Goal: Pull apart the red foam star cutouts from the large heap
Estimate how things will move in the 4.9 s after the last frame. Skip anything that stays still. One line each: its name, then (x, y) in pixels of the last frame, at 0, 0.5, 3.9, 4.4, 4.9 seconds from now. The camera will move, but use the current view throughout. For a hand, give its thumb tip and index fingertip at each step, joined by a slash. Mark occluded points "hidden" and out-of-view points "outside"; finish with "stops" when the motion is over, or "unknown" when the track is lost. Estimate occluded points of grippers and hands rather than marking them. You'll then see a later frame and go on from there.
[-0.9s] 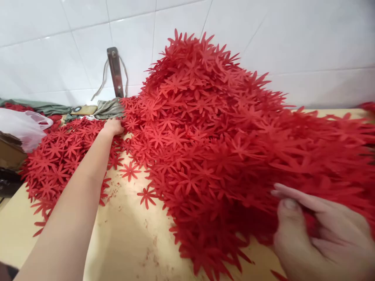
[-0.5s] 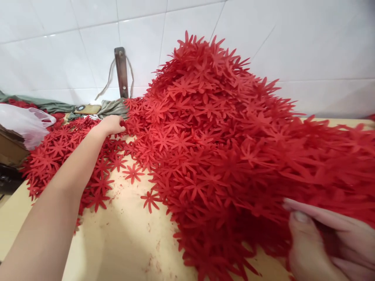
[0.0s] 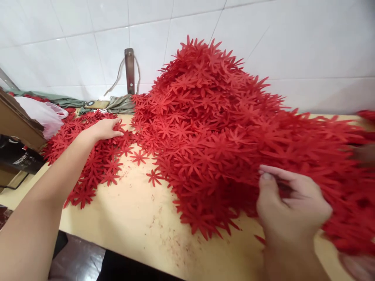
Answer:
stack of red foam star cutouts: (119, 127) (124, 127) (248, 188) (246, 176) hidden
left hand: (124, 134)/(121, 117) (128, 132)/(125, 126) unknown

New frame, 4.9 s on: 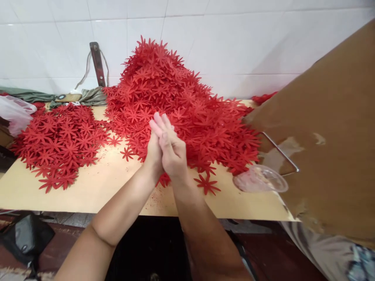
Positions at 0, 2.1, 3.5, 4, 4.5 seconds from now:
stack of red foam star cutouts: hidden (99, 134) (133, 130) (135, 132) (139, 134)
left hand: (186, 145)/(197, 117) (103, 130)/(100, 133) (133, 128)/(130, 131) (137, 132)/(132, 134) (144, 136)/(138, 139)

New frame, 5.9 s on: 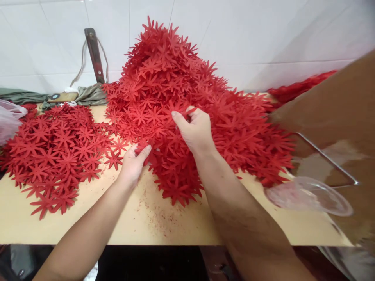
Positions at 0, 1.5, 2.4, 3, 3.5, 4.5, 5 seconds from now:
stack of red foam star cutouts: (144, 146) (154, 120) (163, 121) (156, 121) (161, 118) (158, 119) (164, 120)
left hand: (155, 144)/(149, 147) (162, 122)/(155, 117) (164, 117)/(160, 122) (161, 122)/(158, 116) (172, 117)/(166, 122) (163, 119)/(159, 125) (173, 122)/(166, 129)
right hand: (168, 109)/(180, 121) (187, 105)/(189, 104) (159, 128)/(158, 124) (180, 104)/(183, 106) (167, 110)/(184, 121) (191, 101)/(197, 105) (169, 112)/(174, 119)

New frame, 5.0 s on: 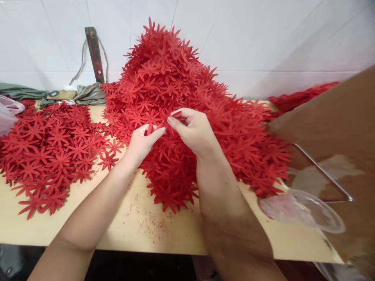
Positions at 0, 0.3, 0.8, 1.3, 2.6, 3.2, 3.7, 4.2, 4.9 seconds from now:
stack of red foam star cutouts: (158, 125) (153, 124) (158, 124) (147, 126) (156, 124) (156, 123) (158, 127) (156, 125) (160, 132)
left hand: (167, 127)/(160, 134) (160, 120)/(158, 128) (163, 126)/(157, 131) (145, 116)/(155, 123) (164, 121)/(161, 127) (158, 121)/(156, 126) (167, 122)/(162, 119) (161, 124)/(154, 128) (172, 127)/(171, 125)
right hand: (164, 117)/(169, 124) (182, 104)/(197, 123) (159, 127)/(170, 128) (172, 120)/(181, 104) (177, 106)/(182, 121) (162, 126)/(163, 127) (169, 114)/(179, 126) (168, 117)/(176, 125) (181, 106)/(188, 112)

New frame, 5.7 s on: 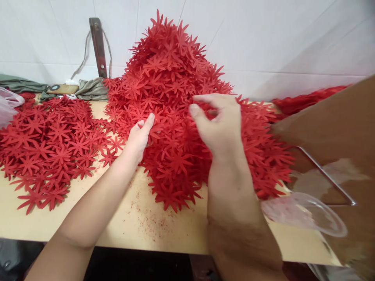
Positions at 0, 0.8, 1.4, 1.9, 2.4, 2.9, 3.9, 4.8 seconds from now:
stack of red foam star cutouts: (151, 123) (166, 118) (157, 123) (164, 118) (154, 117) (140, 118) (157, 117) (161, 120)
left hand: (151, 113)/(156, 121) (163, 115)/(165, 123) (158, 123)/(157, 120) (163, 117)/(162, 116) (154, 113)/(152, 117) (152, 109)/(149, 119) (162, 123)/(158, 117) (172, 124)/(166, 120)
right hand: (187, 110)/(187, 103) (171, 108)/(168, 125) (148, 128)/(154, 115) (163, 112)/(169, 126) (154, 126)/(154, 124) (165, 118)/(167, 119) (165, 112)/(174, 128) (159, 123)/(167, 126)

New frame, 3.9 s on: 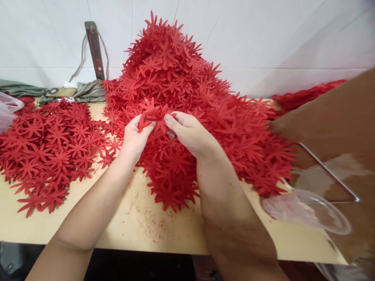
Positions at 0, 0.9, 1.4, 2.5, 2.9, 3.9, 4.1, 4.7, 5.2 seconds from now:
stack of red foam star cutouts: (154, 118) (157, 120) (152, 118) (159, 119) (149, 118) (158, 125) (160, 123) (163, 127) (161, 130)
left hand: (158, 123)/(155, 118) (169, 125)/(162, 120) (164, 119)/(160, 125) (172, 126)/(165, 125) (158, 122)/(150, 123) (169, 130)/(165, 122) (172, 126)/(162, 127) (177, 132)/(163, 132) (175, 137)/(167, 138)
right hand: (160, 113)/(171, 128) (155, 124)/(163, 126) (173, 104)/(172, 119) (159, 118)/(170, 132) (180, 108)/(188, 124) (177, 111)/(184, 111) (202, 105)/(210, 102) (195, 105)/(195, 102) (177, 112)/(177, 112)

